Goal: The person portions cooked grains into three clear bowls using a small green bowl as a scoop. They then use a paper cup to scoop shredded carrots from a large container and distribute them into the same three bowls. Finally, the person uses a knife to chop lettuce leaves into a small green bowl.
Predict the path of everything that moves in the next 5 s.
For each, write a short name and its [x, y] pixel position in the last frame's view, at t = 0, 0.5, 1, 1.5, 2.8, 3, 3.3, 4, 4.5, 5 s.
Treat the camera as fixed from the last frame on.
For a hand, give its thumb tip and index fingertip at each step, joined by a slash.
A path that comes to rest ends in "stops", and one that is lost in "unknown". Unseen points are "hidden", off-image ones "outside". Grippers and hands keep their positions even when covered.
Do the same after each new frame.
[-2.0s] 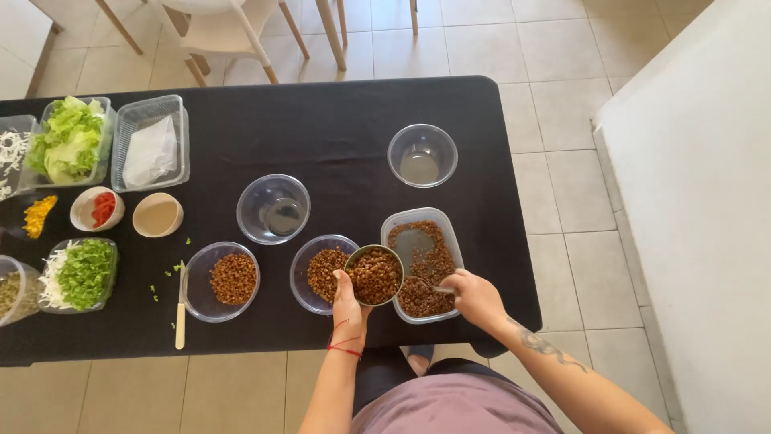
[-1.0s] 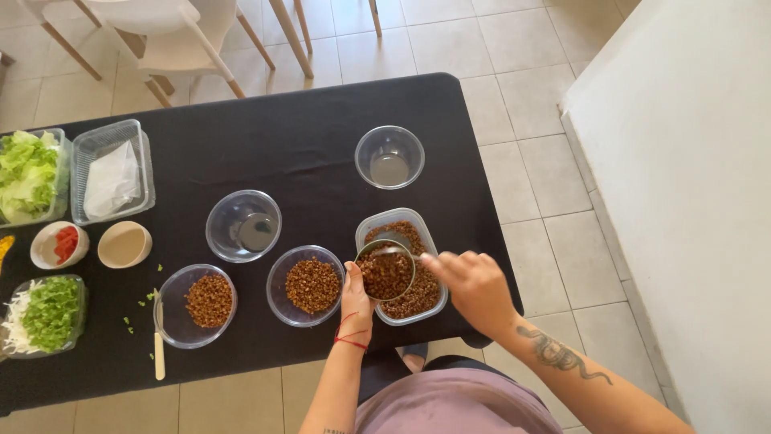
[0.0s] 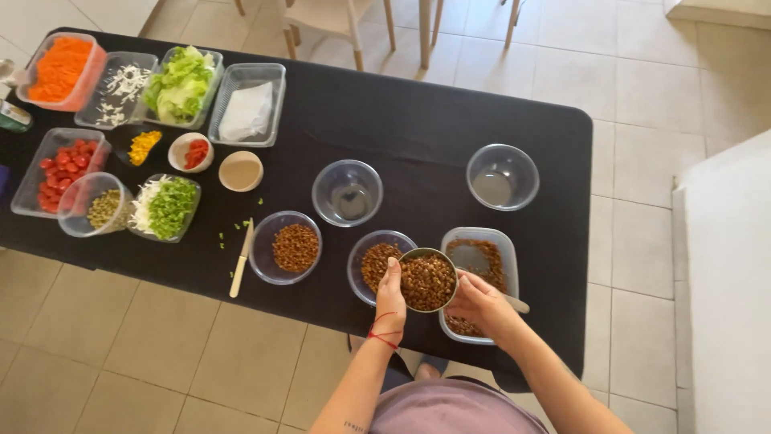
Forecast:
small green bowl: [426, 280] [354, 209] [338, 173] [357, 157] [490, 213] [562, 264] [545, 264] [501, 257] [353, 302] [168, 365]
clear round plastic bowl: [379, 266] [379, 266] [379, 266] [379, 266] [379, 266] [386, 267] [371, 282] [401, 269] stops
left hand: [397, 254]/[401, 257] [300, 178]/[334, 185] [318, 181]/[314, 187] [308, 168]/[305, 171] [349, 225]/[351, 229] [356, 278]/[349, 295] [344, 294]/[342, 307] [322, 330]/[323, 337] [283, 342]/[294, 333] [127, 385]/[139, 353]
right hand: [459, 278]/[446, 266] [372, 208]/[375, 193] [339, 190]/[326, 175] [351, 171]/[366, 145] [512, 228]/[519, 220] [589, 286]/[593, 273] [573, 281]/[578, 272] [502, 288]/[507, 268] [371, 311]/[371, 296] [173, 358]/[178, 343]

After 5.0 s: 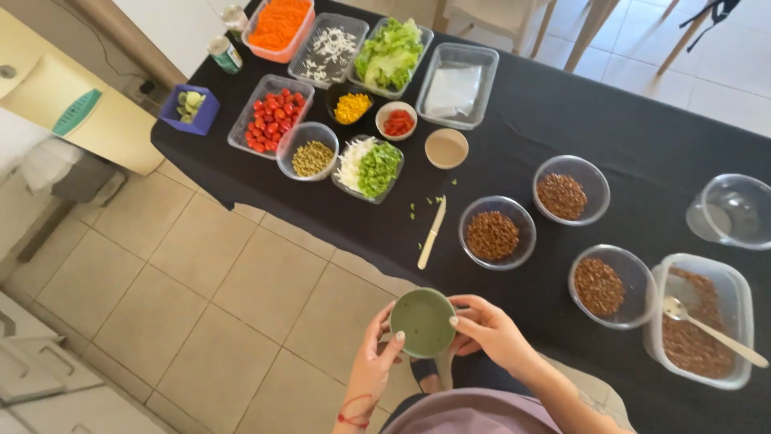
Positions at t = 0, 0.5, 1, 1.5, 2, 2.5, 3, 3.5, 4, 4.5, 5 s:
small green bowl: [423, 323] [418, 222] [384, 177] [309, 149] [285, 123] [302, 134] [410, 209] stops
tan paper cup: [446, 148] [446, 148] [446, 148] [446, 148] [446, 148] [446, 148] [446, 148] [446, 148] [284, 97] [186, 43] [192, 43]
left hand: [401, 333]/[393, 305] [352, 242]/[354, 236] [309, 169]/[316, 169] [254, 101]/[289, 119] [244, 83]/[278, 87] [267, 94]/[295, 101] [311, 130]/[333, 144] [276, 134]/[295, 146] [207, 59]/[241, 75] [161, 9]/[188, 25] [176, 11]/[201, 32]
right hand: [451, 319]/[443, 304] [433, 220]/[436, 213] [388, 172]/[399, 170] [310, 147]/[324, 147] [231, 129]/[252, 95] [284, 147]/[277, 137] [384, 220]/[392, 202] [438, 171]/[449, 148] [296, 111]/[284, 101] [244, 18]/[255, 21] [255, 20]/outside

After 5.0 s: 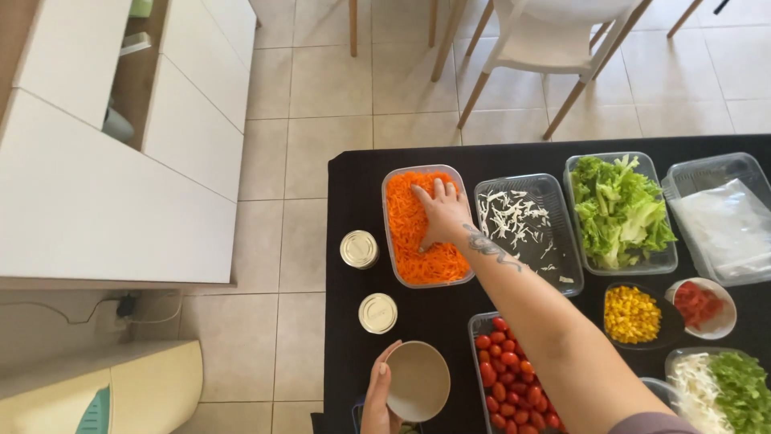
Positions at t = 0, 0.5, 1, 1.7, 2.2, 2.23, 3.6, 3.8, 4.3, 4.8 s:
tan paper cup: [416, 381] [417, 281] [414, 231] [401, 234] [393, 235] [395, 235] [404, 236] [400, 238] [409, 235] [413, 241]
handful of shredded carrots: hidden [431, 223] [419, 232] [403, 233] [394, 235] [396, 234] [405, 236] [401, 238] [408, 231] [413, 241]
left hand: [382, 356]/[399, 343] [393, 270]/[398, 257] [389, 208]/[396, 203] [371, 221]/[379, 211] [358, 223]/[369, 212] [359, 223]/[370, 212] [373, 221]/[381, 214] [367, 222]/[376, 214] [375, 218]/[385, 212] [378, 224]/[388, 215]
right hand: [419, 254]/[413, 185] [432, 235]/[421, 203] [435, 251]/[414, 212] [453, 226]/[438, 203] [437, 255]/[427, 231] [438, 251]/[428, 228] [438, 219]/[434, 186] [453, 223]/[436, 188] [406, 278]/[404, 246] [445, 230]/[437, 204]

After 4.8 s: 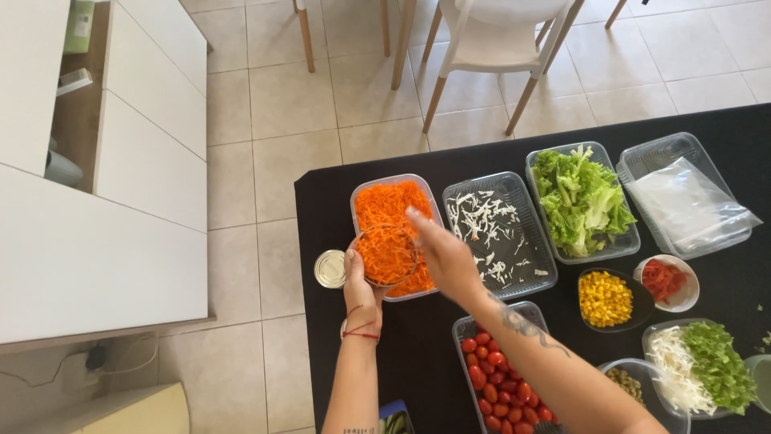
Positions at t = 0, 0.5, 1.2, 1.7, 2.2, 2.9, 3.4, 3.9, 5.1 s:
tan paper cup: [387, 254] [376, 263] [484, 336] outside outside outside outside outside outside
handful of shredded carrots: [387, 254] [376, 262] [479, 332] outside outside outside outside outside outside
left hand: [349, 242]/[359, 232] [339, 256]/[348, 244] [449, 336]/[451, 307] outside outside outside outside outside outside
right hand: [417, 239]/[406, 215] [422, 243]/[400, 221] [547, 293]/[530, 279] outside outside outside outside outside outside

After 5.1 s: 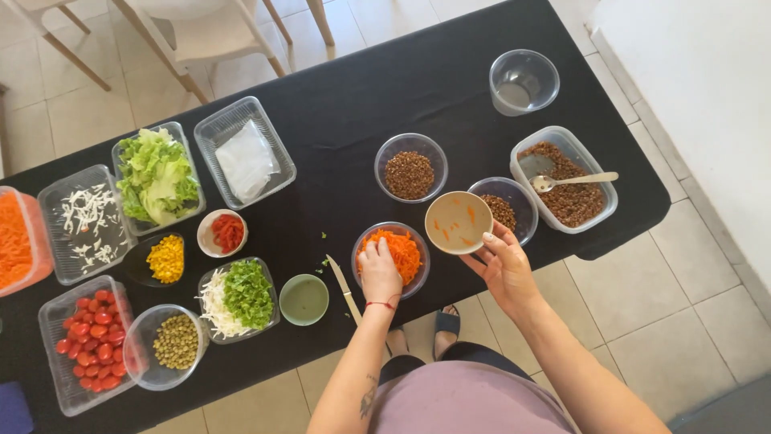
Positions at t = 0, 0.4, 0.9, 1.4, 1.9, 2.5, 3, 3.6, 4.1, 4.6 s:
tan paper cup: [459, 223] [460, 224] [464, 228] [474, 232] [476, 235] [477, 235] [433, 263] outside outside [24, 393]
handful of shredded carrots: [395, 257] [389, 252] [391, 254] [399, 255] [397, 256] [391, 250] [396, 250] [416, 238] [416, 238] hidden
left hand: [384, 264]/[380, 240] [411, 276]/[414, 254] [399, 260]/[403, 244] [386, 252]/[385, 235] [389, 253]/[395, 236] [404, 259]/[400, 259] [388, 276]/[395, 254] outside outside outside/[12, 388]
right hand: [486, 236]/[487, 222] [489, 236]/[488, 222] [493, 241]/[493, 226] [503, 244]/[502, 230] [506, 247]/[504, 232] [508, 247]/[504, 232] [462, 268]/[459, 255] outside/[158, 432] outside outside

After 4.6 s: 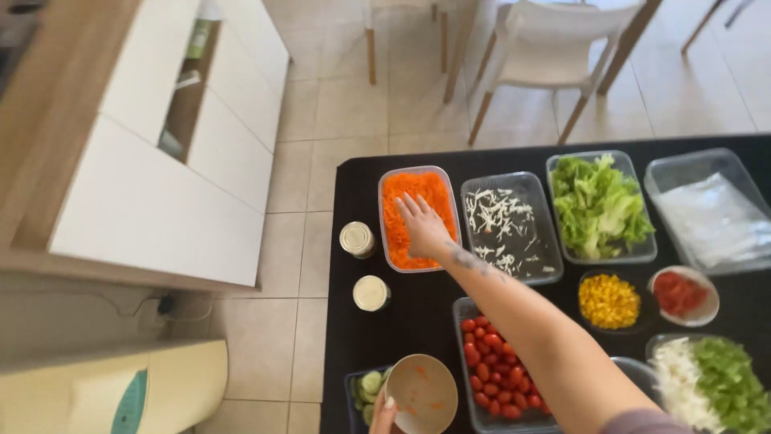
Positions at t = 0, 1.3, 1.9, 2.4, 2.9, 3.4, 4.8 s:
tan paper cup: [420, 394] [395, 225] [375, 224] [374, 227] [392, 217] [395, 217] [391, 224]
handful of shredded carrots: hidden [405, 204] [376, 223] [374, 226] [389, 218] [394, 213] [380, 225]
left hand: [393, 402]/[395, 378] [382, 233]/[374, 213] [362, 236]/[355, 212] [361, 239]/[354, 215] [382, 233]/[374, 204] [382, 232]/[374, 203] [380, 245]/[371, 212]
right hand: [413, 253]/[399, 199] [411, 227]/[404, 191] [421, 242]/[419, 207] [428, 248]/[424, 230] [391, 234]/[387, 198] [411, 236]/[383, 219] [383, 243]/[370, 210]

